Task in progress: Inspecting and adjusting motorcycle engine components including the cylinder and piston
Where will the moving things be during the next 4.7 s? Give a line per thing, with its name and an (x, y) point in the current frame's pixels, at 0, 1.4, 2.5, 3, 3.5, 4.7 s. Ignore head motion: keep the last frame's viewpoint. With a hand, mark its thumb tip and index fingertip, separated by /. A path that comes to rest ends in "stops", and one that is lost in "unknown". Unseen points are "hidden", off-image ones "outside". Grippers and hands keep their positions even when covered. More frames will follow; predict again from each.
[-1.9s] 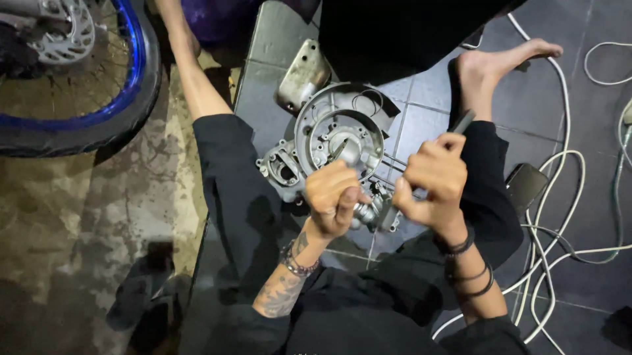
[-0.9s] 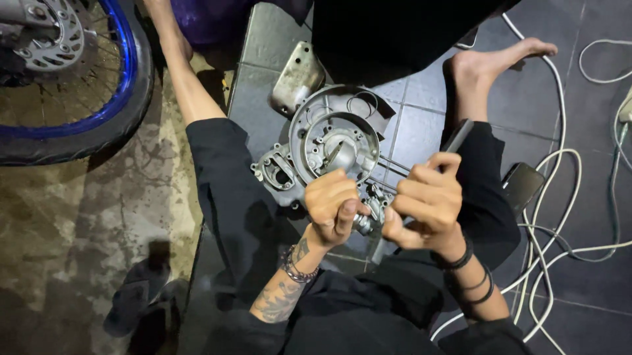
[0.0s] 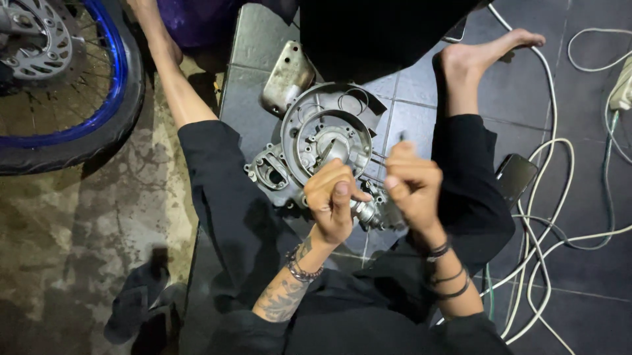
metal spark plug: (360, 210) (348, 174) (356, 187) (368, 196) (362, 199) (322, 240)
black cleaning brush: (399, 182) (387, 183) (385, 172) (403, 182) (391, 206) (403, 210)
left hand: (341, 182)/(364, 203) (332, 165)/(355, 164) (358, 200)/(351, 194) (374, 218)/(362, 201) (366, 215)/(356, 205) (343, 217)/(331, 240)
right hand: (388, 172)/(400, 195) (390, 191)/(378, 186) (388, 175)/(377, 170) (397, 193)/(393, 177) (388, 230)/(383, 198) (387, 204)/(395, 212)

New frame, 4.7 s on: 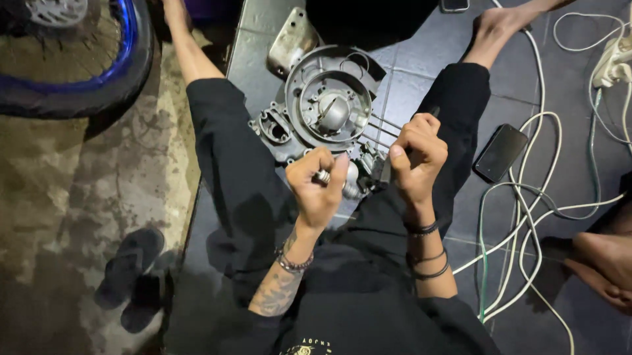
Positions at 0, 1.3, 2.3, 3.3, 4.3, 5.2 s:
metal spark plug: (326, 178) (350, 201) (351, 211) (349, 209) (353, 215) (348, 202)
black cleaning brush: (403, 151) (416, 168) (436, 158) (418, 177) (412, 178) (361, 177)
left hand: (346, 153)/(334, 181) (344, 155)/(349, 196) (341, 168)/(346, 208) (341, 165)/(347, 203) (349, 169)/(349, 210) (333, 157)/(345, 193)
right hand: (389, 141)/(395, 159) (374, 192)/(392, 200) (393, 182)/(411, 183) (372, 207)/(392, 210) (376, 202)/(395, 209) (345, 174)/(360, 187)

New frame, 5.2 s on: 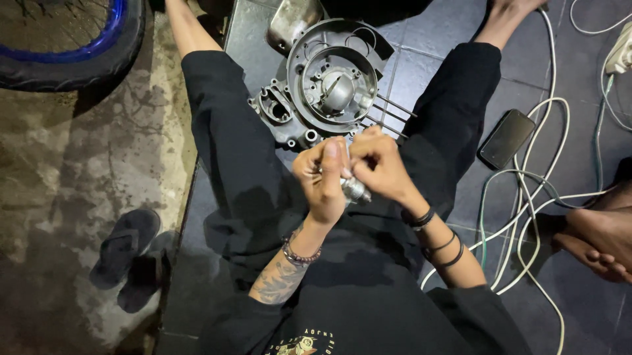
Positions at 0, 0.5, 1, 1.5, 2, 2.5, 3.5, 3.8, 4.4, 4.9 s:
metal spark plug: (352, 187) (356, 184) (343, 157) (331, 107) (314, 116) (323, 121) (298, 123) (290, 120) (315, 147) (371, 237)
black cleaning brush: (363, 163) (373, 173) (398, 141) (447, 173) (478, 193) (471, 208) (378, 237) (426, 189) (402, 240) (412, 237)
left hand: (337, 140)/(348, 179) (348, 140)/(355, 176) (326, 128)/(342, 147) (311, 109)/(339, 103) (302, 119)/(322, 103) (306, 122)/(326, 109) (284, 120)/(304, 112) (274, 118)/(296, 108) (318, 165)/(323, 157) (367, 246)/(376, 227)
right hand: (347, 159)/(362, 173) (365, 149)/(378, 175) (411, 131)/(381, 148) (467, 167)/(430, 170) (508, 190)/(455, 182) (514, 206)/(457, 196) (362, 241)/(366, 236) (436, 192)/(428, 181) (407, 234)/(396, 232) (435, 232)/(409, 242)

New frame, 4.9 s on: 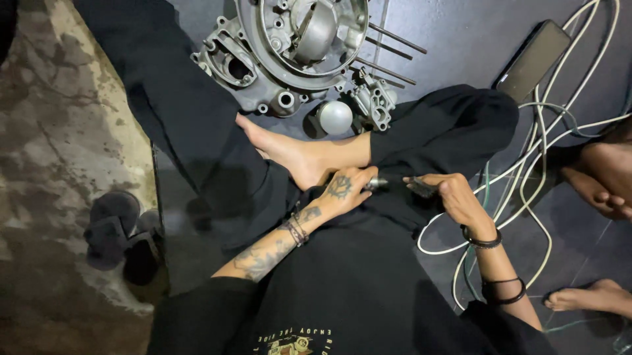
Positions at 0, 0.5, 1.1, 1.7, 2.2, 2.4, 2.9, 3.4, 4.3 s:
metal spark plug: (371, 183) (389, 182) (341, 82) outside outside outside outside outside outside
black cleaning brush: (419, 186) (433, 180) (409, 115) (431, 60) (407, 49) (406, 46) (409, 49) (403, 48) (412, 56)
left hand: (368, 193)/(377, 171) (379, 190)/(387, 178) (323, 82)/(338, 74) outside outside outside outside outside (372, 94)/(387, 54)
right hand: (447, 182)/(415, 190) (456, 166)/(421, 189) (426, 121)/(413, 102) (434, 38)/(428, 34) (409, 33)/(399, 30) (402, 33)/(391, 31) (408, 31)/(395, 30) (404, 31)/(391, 30) (405, 39)/(401, 36)

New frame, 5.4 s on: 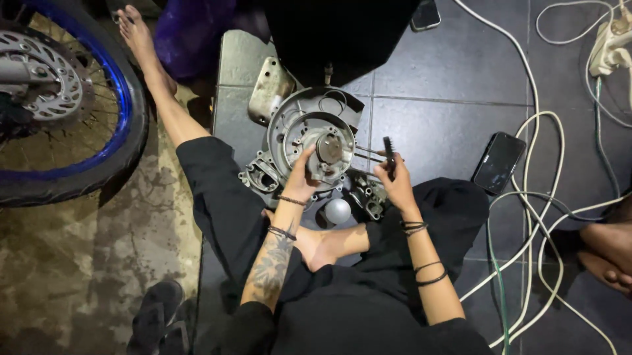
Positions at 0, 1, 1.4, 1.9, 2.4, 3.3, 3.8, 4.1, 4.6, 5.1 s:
black cleaning brush: (390, 166) (368, 207) (386, 208) (392, 190) (377, 174) (389, 160) (389, 158) (383, 160) (382, 153) (377, 163)
domed silver engine part: (330, 156) (339, 188) (345, 241) (330, 248) (323, 174) (288, 157) (280, 171) (286, 177) (288, 184) (300, 191)
left hand: (312, 143)/(323, 142) (333, 185)/(330, 155) (322, 213)/(341, 174) (322, 222)/(323, 157) (320, 158)/(350, 136) (283, 152)/(294, 108) (292, 167)/(304, 135) (298, 171)/(302, 140) (303, 186)/(302, 146) (313, 196)/(323, 161)
right hand: (375, 167)/(381, 155) (370, 200)/(373, 197) (377, 211)/(376, 203) (367, 205)/(376, 186) (346, 219)/(364, 183) (328, 211)/(357, 181) (331, 206)/(365, 175) (321, 223)/(358, 182) (328, 202)/(360, 171) (328, 208)/(360, 171)

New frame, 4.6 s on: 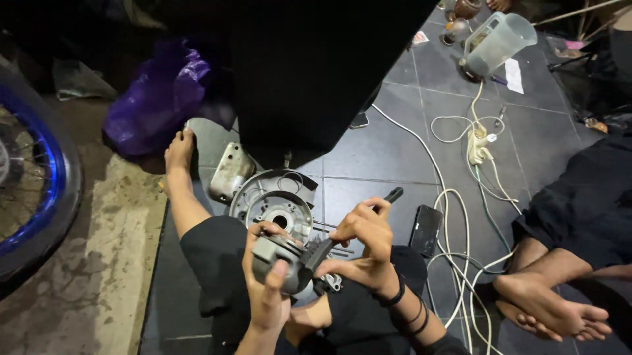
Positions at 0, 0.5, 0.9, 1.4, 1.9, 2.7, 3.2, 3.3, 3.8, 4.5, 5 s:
black cleaning brush: (351, 229) (348, 237) (346, 243) (347, 249) (333, 261) (328, 254) (343, 272) (329, 285) (337, 261) (346, 256) (345, 258)
domed silver engine part: (281, 262) (298, 268) (295, 263) (289, 259) (272, 252) (269, 245) (274, 236) (275, 235) (264, 242) (290, 262) (290, 265)
left hand: (282, 264)/(273, 226) (299, 272)/(297, 238) (296, 266)/(294, 236) (279, 250)/(284, 228) (250, 247)/(259, 223) (227, 228)/(261, 217) (242, 224)/(270, 209) (243, 228)/(262, 220) (232, 234)/(237, 217) (279, 252)/(287, 229) (291, 263)/(293, 234)
right hand: (308, 276)/(333, 245) (313, 282)/(333, 245) (311, 283)/(334, 248) (299, 294)/(329, 262) (296, 307)/(323, 273) (287, 293)/(311, 260) (333, 276)/(335, 268) (319, 295)/(322, 282) (323, 259)/(327, 254) (338, 257)/(342, 253) (334, 257)/(340, 254)

